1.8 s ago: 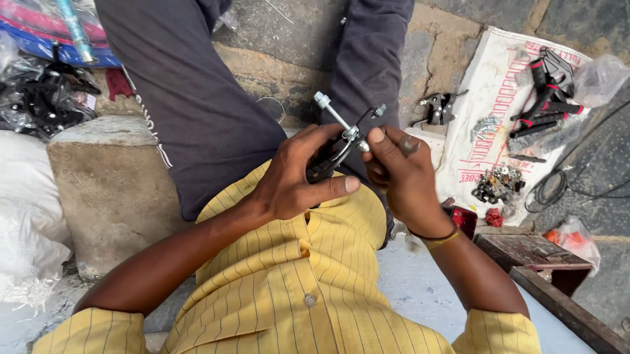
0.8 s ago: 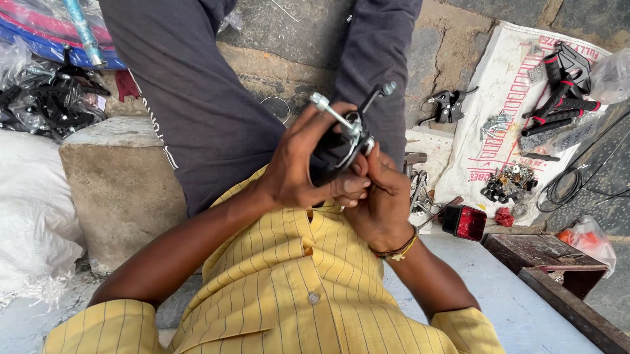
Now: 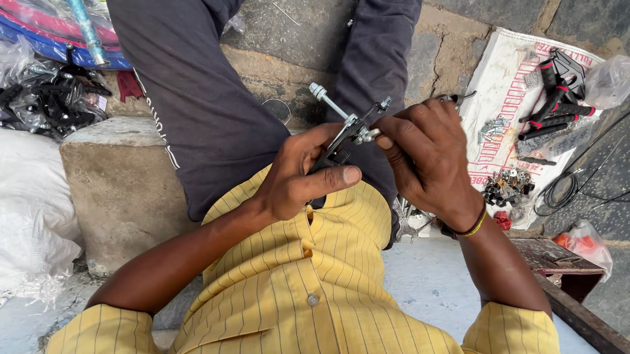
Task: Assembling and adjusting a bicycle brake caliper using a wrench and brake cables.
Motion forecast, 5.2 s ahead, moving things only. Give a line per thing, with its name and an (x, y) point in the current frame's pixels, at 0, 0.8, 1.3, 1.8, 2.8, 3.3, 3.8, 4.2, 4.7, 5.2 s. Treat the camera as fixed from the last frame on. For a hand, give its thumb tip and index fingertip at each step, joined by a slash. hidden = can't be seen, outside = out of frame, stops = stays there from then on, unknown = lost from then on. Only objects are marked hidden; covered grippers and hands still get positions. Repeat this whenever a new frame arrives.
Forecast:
black bicycle brake caliper: (345, 136) (348, 139) (356, 149) (361, 153) (356, 150) (351, 153) (344, 134) (356, 148) (349, 152) (356, 160)
small silver open-end wrench: (376, 132) (385, 135) (388, 152) (388, 152) (409, 145) (439, 133) (362, 185) (412, 136) (372, 159) (379, 165)
left hand: (351, 174)/(361, 134) (361, 169)/(360, 159) (363, 192)/(364, 169) (364, 202)/(369, 161) (365, 189)/(358, 156) (363, 187)/(358, 159) (355, 178)/(358, 138) (363, 182)/(359, 164) (351, 195)/(356, 147) (356, 211)/(365, 157)
right hand: (375, 138)/(377, 128) (398, 140)/(395, 126) (401, 156)/(390, 145) (381, 164)/(383, 163) (418, 151)/(395, 136) (402, 147)/(384, 137) (377, 187)/(372, 179) (424, 146)/(393, 133) (379, 165)/(364, 168) (388, 174)/(385, 156)

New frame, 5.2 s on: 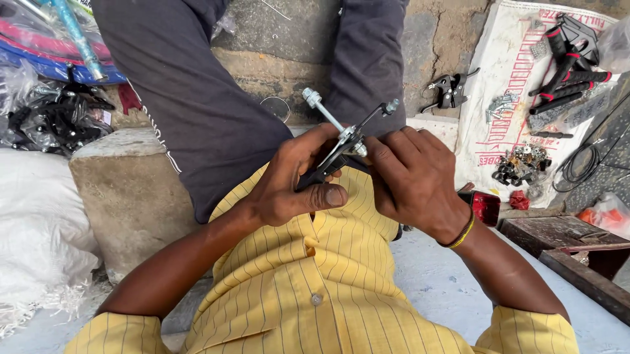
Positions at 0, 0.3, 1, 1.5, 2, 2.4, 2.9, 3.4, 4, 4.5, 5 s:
black bicycle brake caliper: (341, 146) (344, 147) (333, 134) (335, 143) (334, 142) (324, 115) (329, 114) (342, 131) (305, 113) (342, 86) (368, 130)
small silver open-end wrench: (366, 148) (378, 143) (358, 128) (370, 135) (364, 137) (354, 123) (364, 118) (386, 125) (468, 131) (378, 193) (369, 194)
left hand: (341, 196)/(352, 142) (344, 198)/(359, 145) (316, 142)/(351, 133) (319, 175)/(348, 139) (333, 185)/(353, 162) (321, 153)/(349, 134) (294, 140)/(359, 133) (348, 177)/(358, 134) (303, 149)/(318, 124) (340, 128)/(347, 98) (367, 163)/(374, 136)
right hand: (377, 158)/(371, 139) (387, 145)/(389, 134) (366, 133)/(365, 127) (379, 146)/(380, 122) (396, 150)/(374, 113) (367, 133)/(363, 95) (370, 127)/(372, 100) (399, 135)/(396, 108) (452, 135)/(467, 145) (385, 215)/(384, 211) (374, 217)/(377, 217)

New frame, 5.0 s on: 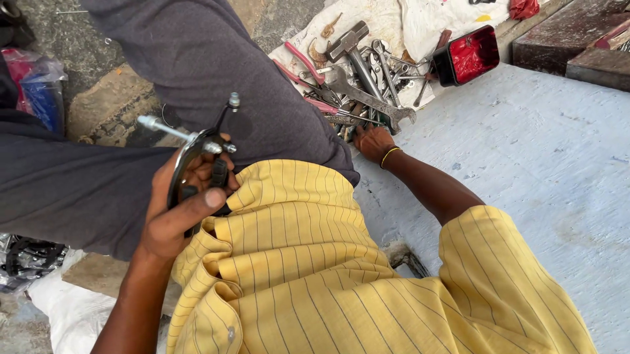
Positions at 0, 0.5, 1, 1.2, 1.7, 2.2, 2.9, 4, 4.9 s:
black bicycle brake caliper: (199, 149) (202, 153) (196, 148) (194, 149) (214, 140) (216, 138) (208, 139) (200, 171) (211, 203)
small silver open-end wrench: (343, 120) (337, 114) (329, 105) (324, 100) (265, 140) (264, 155) (264, 157) (261, 68) (246, 179)
green-handled screwdriver: (368, 118) (368, 118) (347, 124) (348, 107) (277, 134) (242, 130) (241, 122) hidden (191, 99)
left hand: (213, 196)/(223, 138) (218, 196)/(232, 167) (217, 175)/(227, 166) (210, 177)/(223, 161) (232, 170)/(231, 165) (235, 167)/(234, 156) (227, 166)/(228, 142) (235, 222)/(195, 146) (233, 254)/(222, 182)
right hand: (360, 140)/(363, 136) (367, 145)/(364, 141) (341, 134)/(341, 127) (337, 97)/(332, 101) (263, 155)/(251, 135) (277, 157)/(248, 138) (278, 147)/(237, 132) (293, 85)/(273, 70) (262, 166)/(245, 166)

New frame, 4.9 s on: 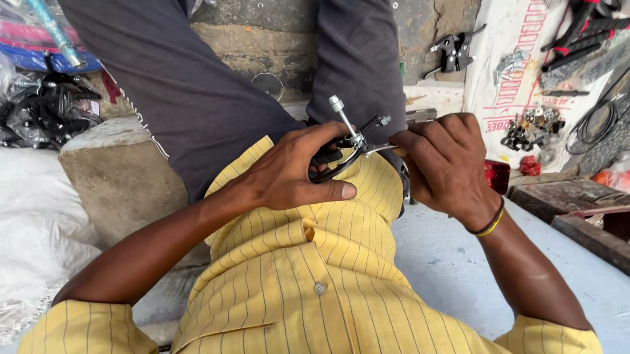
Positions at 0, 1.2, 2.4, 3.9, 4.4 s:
black bicycle brake caliper: (349, 149) (346, 139) (345, 126) (340, 111) (344, 111)
small silver open-end wrench: (386, 148) hidden (377, 120) (373, 116) (372, 112)
left hand: (354, 196)/(356, 141) (354, 177)/(346, 140) (344, 170)/(346, 113) (350, 161)/(351, 86) (352, 162)/(350, 81)
right hand: (404, 145)/(401, 135) (395, 128)/(403, 116) (416, 109)/(389, 97) (367, 117)/(370, 103) (372, 118)/(361, 140)

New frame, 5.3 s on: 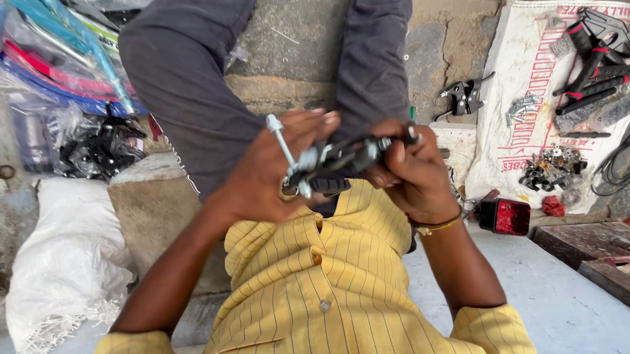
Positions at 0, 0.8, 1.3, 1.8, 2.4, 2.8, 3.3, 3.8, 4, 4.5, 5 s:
black bicycle brake caliper: (330, 162) (313, 122) (325, 116) (329, 192) (306, 179) (306, 191) (307, 193) (309, 191) (308, 193) stops
small silver open-end wrench: (409, 136) (366, 119) (331, 127) (343, 209) (319, 160) (324, 171) (330, 176) (336, 171) (351, 137) (325, 199) (341, 171)
left hand: (309, 178)/(307, 117) (304, 102)/(325, 100) (332, 136)/(327, 96) (342, 220)/(341, 177) (324, 203)/(320, 171) (284, 148)/(315, 171) (293, 152)/(319, 174) (292, 155)/(321, 171) (291, 157)/(325, 173) stops
right hand: (402, 142)/(375, 141) (362, 138)/(355, 123) (338, 141)/(333, 150) (362, 194)/(358, 197) (331, 178)/(313, 153) (319, 183)/(320, 162) (317, 187)/(321, 174) (324, 180)/(340, 174) (349, 157)/(348, 148) (336, 193)/(319, 181) (343, 182)/(345, 171)

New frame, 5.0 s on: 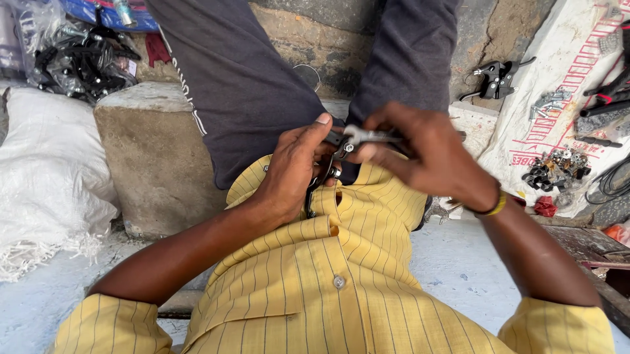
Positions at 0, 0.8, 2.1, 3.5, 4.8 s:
black bicycle brake caliper: (333, 159) (329, 156) (339, 167) (284, 129) (320, 154)
small silver open-end wrench: (374, 136) (358, 154) (355, 157) (302, 127) hidden
left hand: (324, 115)/(351, 137) (315, 114)/(347, 136) (338, 122)/(353, 164) (266, 108)/(285, 102) (328, 87)/(347, 114)
right hand: (373, 148)/(377, 136) (370, 160)/(372, 161) (370, 150)/(379, 142) (303, 141)/(294, 127) (368, 129)/(355, 99)

